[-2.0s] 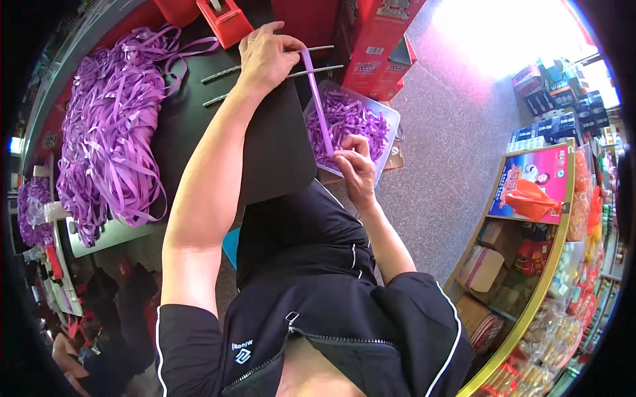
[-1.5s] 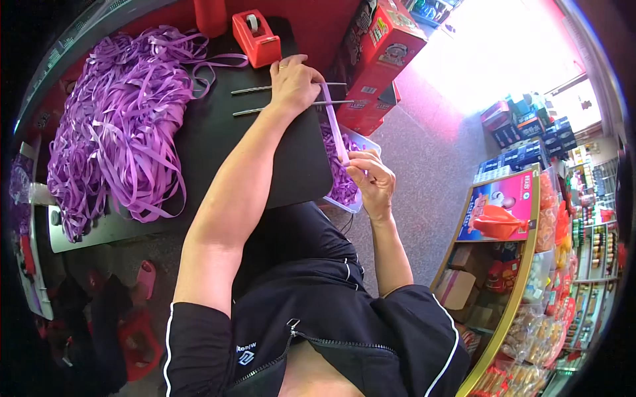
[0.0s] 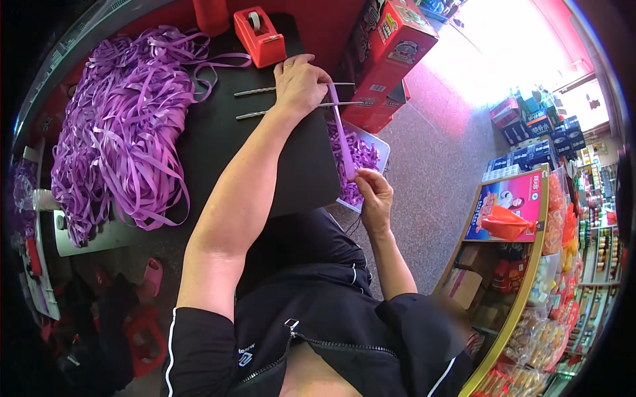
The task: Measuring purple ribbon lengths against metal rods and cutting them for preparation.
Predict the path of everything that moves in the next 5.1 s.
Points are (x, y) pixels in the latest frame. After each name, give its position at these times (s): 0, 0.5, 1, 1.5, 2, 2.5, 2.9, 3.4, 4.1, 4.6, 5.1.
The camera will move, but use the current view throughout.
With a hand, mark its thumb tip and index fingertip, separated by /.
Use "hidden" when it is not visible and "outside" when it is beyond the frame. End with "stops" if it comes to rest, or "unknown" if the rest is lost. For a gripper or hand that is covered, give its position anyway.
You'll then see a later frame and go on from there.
purple ribbon loop: (341, 132) (346, 125) (335, 69) (327, 87) (331, 102) (332, 97) (333, 99) stops
left hand: (321, 86)/(328, 81) (320, 85)/(327, 81) (321, 88)/(326, 80) (318, 87)/(322, 77) (318, 88)/(324, 83) (318, 84)/(325, 75) (300, 108)/(312, 91) (328, 112)/(336, 107) (292, 74)/(321, 83) (305, 74)/(331, 82) unknown
right hand: (357, 179)/(358, 170) (374, 163)/(376, 154) (357, 27)/(346, 21) (337, 57)/(327, 53) (353, 119)/(347, 108) (358, 108)/(347, 101) (355, 110)/(345, 103) (360, 105)/(349, 100) (363, 90)/(360, 84) (275, 22)/(279, 29) (280, 19)/(286, 25)

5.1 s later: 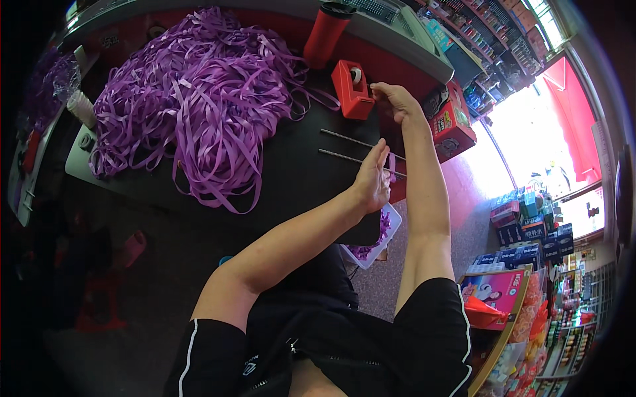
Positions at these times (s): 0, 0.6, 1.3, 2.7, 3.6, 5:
right hand: (373, 84)/(375, 91) (375, 100)/(375, 107) (371, 104)/(369, 109) (410, 155)/(403, 164) (407, 164)/(399, 160) (391, 161)/(393, 168)

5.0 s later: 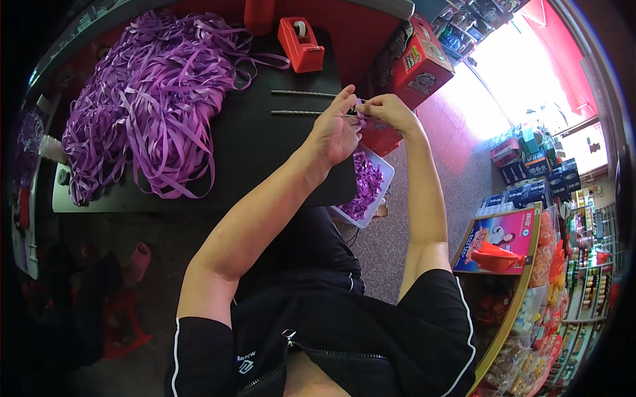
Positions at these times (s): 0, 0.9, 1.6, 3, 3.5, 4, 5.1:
right hand: (358, 108)/(364, 115) (356, 100)/(356, 95) (356, 116)/(342, 101) (385, 98)/(377, 113) (375, 108)/(373, 116) (372, 111)/(369, 115) (346, 111)/(336, 120)

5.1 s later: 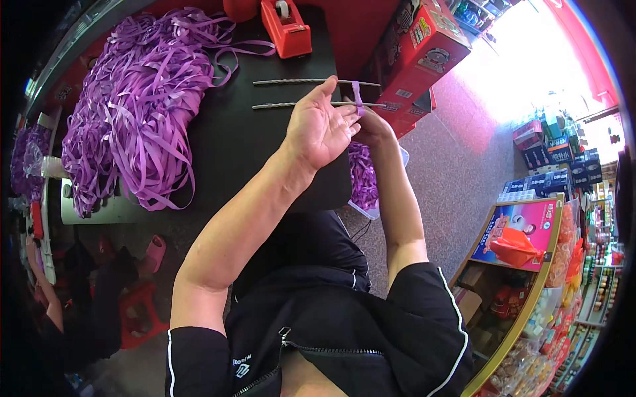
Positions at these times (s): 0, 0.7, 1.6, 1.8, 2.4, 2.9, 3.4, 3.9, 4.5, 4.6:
purple ribbon loop: (358, 97) (365, 96) (365, 97) (366, 97) (363, 104) (430, 123) hidden hidden hidden hidden
purple ribbon loop: hidden hidden hidden hidden hidden hidden hidden hidden (187, 55) (209, 68)
left hand: (333, 80)/(342, 79) (340, 75)/(354, 81) (341, 74)/(352, 75) (340, 75)/(351, 77) (285, 138)/(295, 118) (273, 169)/(279, 148) (292, 194)/(294, 171) (263, 248)/(258, 229) (271, 256)/(263, 233) (267, 255)/(266, 237)
right hand: (351, 96)/(340, 106) (366, 90)/(373, 94) (372, 87)/(375, 94) (364, 87)/(361, 101) (359, 84)/(355, 80) (421, 106)/(417, 104) (434, 106)/(431, 105) (178, 87)/(176, 77) outside outside

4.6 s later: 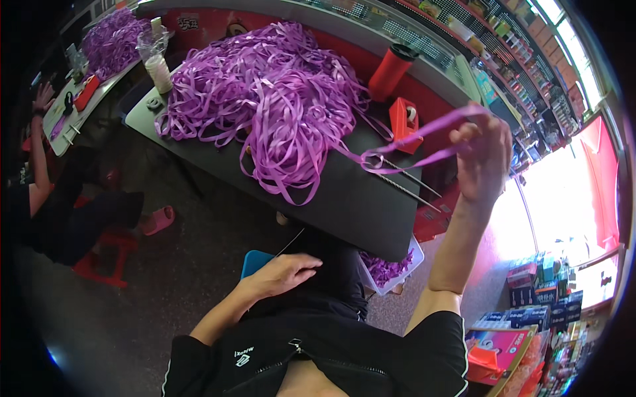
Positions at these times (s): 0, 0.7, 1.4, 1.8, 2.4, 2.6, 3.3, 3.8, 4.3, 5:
purple ribbon loop: (412, 146) (445, 228) (469, 270) (442, 280) (448, 235) (445, 213) (423, 192) (415, 198) (407, 203) (393, 210)
left hand: (313, 277)/(318, 264) (350, 148)/(364, 141) (429, 281)/(439, 264) (439, 261)/(441, 258) (450, 208)/(457, 201) (441, 170)/(442, 166) (425, 183)/(424, 180) (420, 184)/(419, 182) stops
right hand: (497, 127)/(484, 120) (542, 254)/(542, 244) (510, 267)/(509, 261) (460, 262)/(460, 254) (452, 241)/(451, 238) (446, 214)/(445, 212) (422, 195)/(421, 191) (423, 195)/(423, 187) (394, 212)/(395, 209) (368, 241)/(369, 239)

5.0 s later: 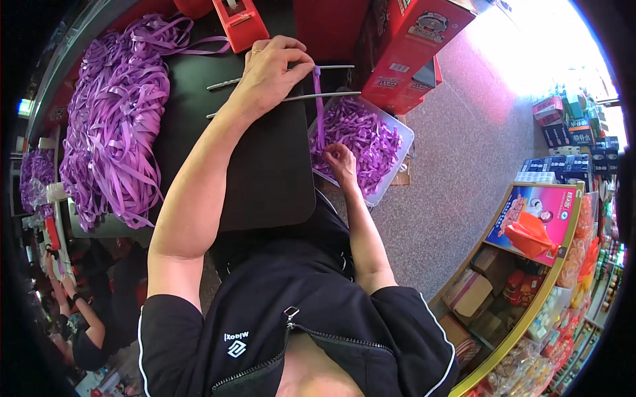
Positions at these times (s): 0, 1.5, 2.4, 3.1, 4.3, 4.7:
purple ribbon loop: (319, 109) (315, 96) (324, 104) (318, 112) (341, 168) (341, 170)
left hand: (309, 66)/(306, 62) (305, 68)/(303, 64) (310, 65)/(306, 61) (311, 64)/(306, 60) (320, 63)/(319, 60) (320, 61)/(319, 58)
right hand: (326, 152)/(328, 149) (338, 100)/(331, 91) (328, 132)/(331, 130) (325, 157)/(330, 150) (348, 273)/(354, 265) (355, 267)/(361, 246)

